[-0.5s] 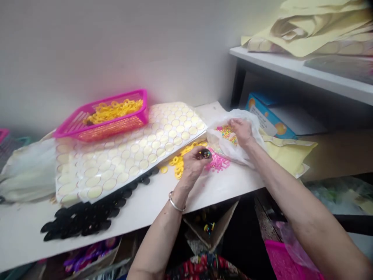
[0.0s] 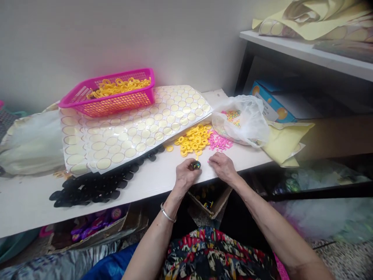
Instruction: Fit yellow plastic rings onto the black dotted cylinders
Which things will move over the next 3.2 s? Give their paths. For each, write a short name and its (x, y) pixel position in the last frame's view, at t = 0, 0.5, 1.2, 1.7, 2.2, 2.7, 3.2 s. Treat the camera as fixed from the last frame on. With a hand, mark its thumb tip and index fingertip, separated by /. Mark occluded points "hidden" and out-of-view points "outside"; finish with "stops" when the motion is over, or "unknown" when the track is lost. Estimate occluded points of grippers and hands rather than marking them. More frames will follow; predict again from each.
right hand: (209, 162)/(208, 165) (205, 162)/(203, 165) (199, 165)/(199, 168) (200, 166)/(198, 168) (206, 149)/(204, 148) (203, 145)/(203, 146) (210, 131)/(210, 135)

